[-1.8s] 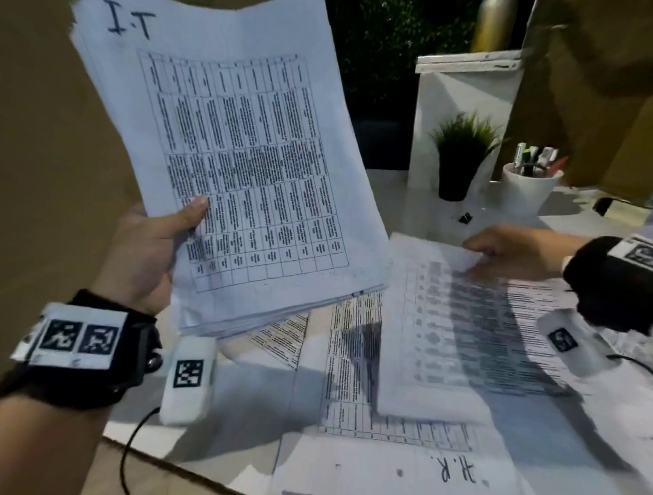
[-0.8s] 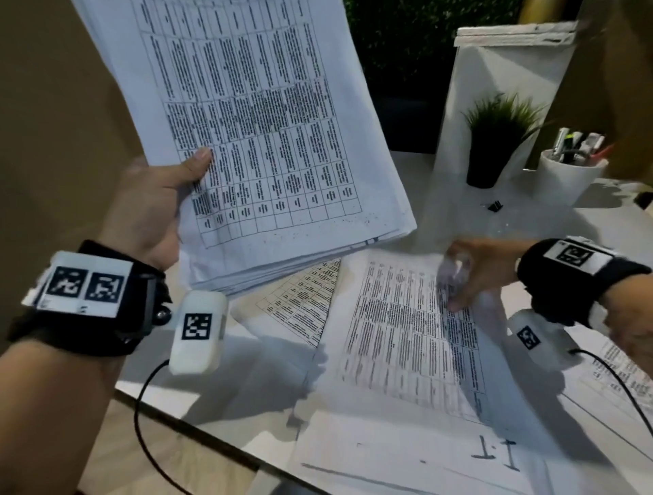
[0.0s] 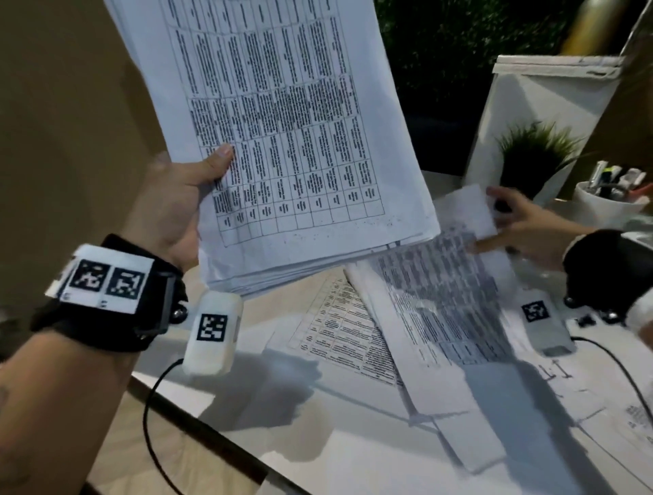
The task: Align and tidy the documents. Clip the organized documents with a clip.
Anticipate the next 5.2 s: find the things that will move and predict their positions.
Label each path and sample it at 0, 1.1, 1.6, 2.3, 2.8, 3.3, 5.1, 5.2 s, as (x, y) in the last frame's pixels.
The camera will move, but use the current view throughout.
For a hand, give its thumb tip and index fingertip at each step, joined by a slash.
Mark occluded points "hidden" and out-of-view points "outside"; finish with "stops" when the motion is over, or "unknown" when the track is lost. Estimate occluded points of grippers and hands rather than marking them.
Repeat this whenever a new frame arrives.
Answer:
stack of printed documents: (278, 117) (293, 144) (420, 193) (571, 221) (592, 225) (592, 241) hidden (480, 265)
printed sheet marked Admin: (347, 337) (403, 351) outside outside hidden hidden hidden hidden
left hand: (233, 150)/(236, 140) (248, 171)/(252, 154) (349, 202)/(356, 190) (492, 205)/(491, 175) (523, 134)/(489, 137) (510, 197)/(514, 171) unknown
right hand: (463, 260)/(477, 199) (406, 306)/(403, 280) (591, 177)/(546, 176) (635, 249)/(646, 214) outside outside outside outside

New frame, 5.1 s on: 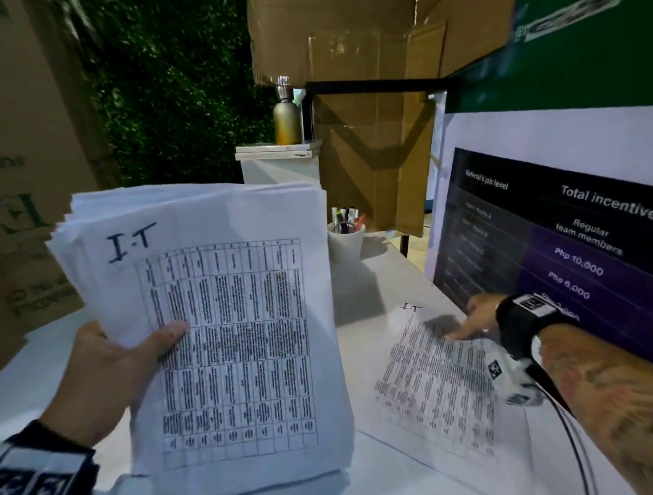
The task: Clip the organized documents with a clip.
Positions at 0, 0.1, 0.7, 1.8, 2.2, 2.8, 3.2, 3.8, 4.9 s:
stack of printed documents: hidden (228, 344) (286, 332) (259, 324) (259, 292) (253, 316) (241, 325) (255, 323) (264, 315)
printed sheet marked I.T: (439, 388) (427, 378) (252, 144) hidden hidden hidden hidden hidden hidden
right hand: (448, 336)/(470, 316) (457, 332)/(481, 328) (321, 180)/(315, 190) (314, 253)/(309, 237) (315, 231)/(310, 212) (292, 195)/(296, 174) (127, 244)/(152, 165) (234, 264)/(230, 232) (332, 266)/(328, 257)

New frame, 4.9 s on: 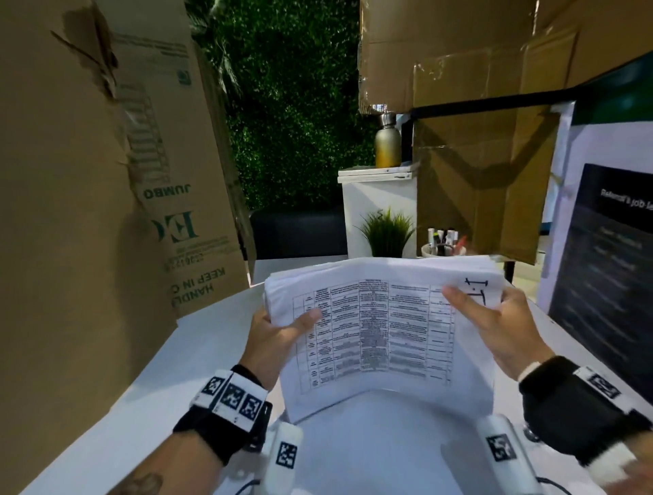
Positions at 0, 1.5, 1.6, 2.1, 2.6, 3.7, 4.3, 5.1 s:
stack of printed documents: (377, 332) (408, 310) (407, 311) (400, 317) (427, 382) (376, 360) (374, 373) (391, 363)
black binder clip: hidden hidden hidden hidden hidden (405, 299) (391, 289) (407, 299)
left hand: (319, 314)/(314, 295) (300, 310)/(310, 295) unknown
right hand: (454, 292)/(443, 282) (485, 299)/(476, 276) unknown

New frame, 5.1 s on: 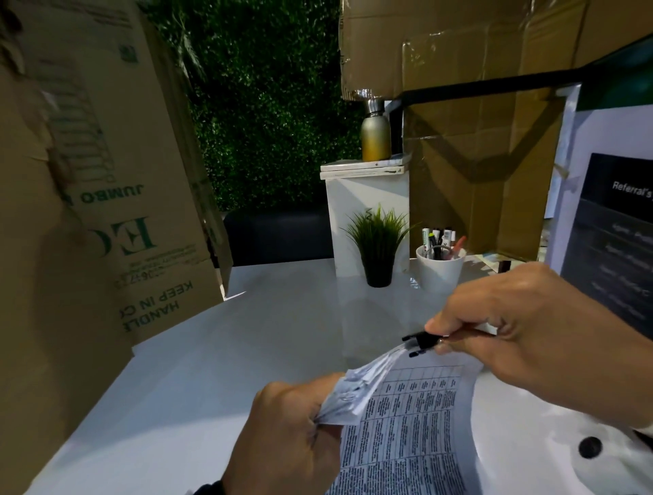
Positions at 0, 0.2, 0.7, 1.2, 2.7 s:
stack of printed documents: (403, 439) (403, 437) (406, 435) (445, 447) (366, 354)
black binder clip: (420, 343) (421, 349) (392, 311) (436, 337) (357, 307)
left hand: (362, 402)/(382, 375) (363, 394)/(377, 364) (348, 383)/(357, 378) (379, 393)/(381, 363) (340, 428)/(331, 413)
right hand: (432, 363)/(438, 354) (422, 355)/(411, 337) (396, 336)/(399, 325) (430, 358)/(412, 323) (441, 434)/(415, 396)

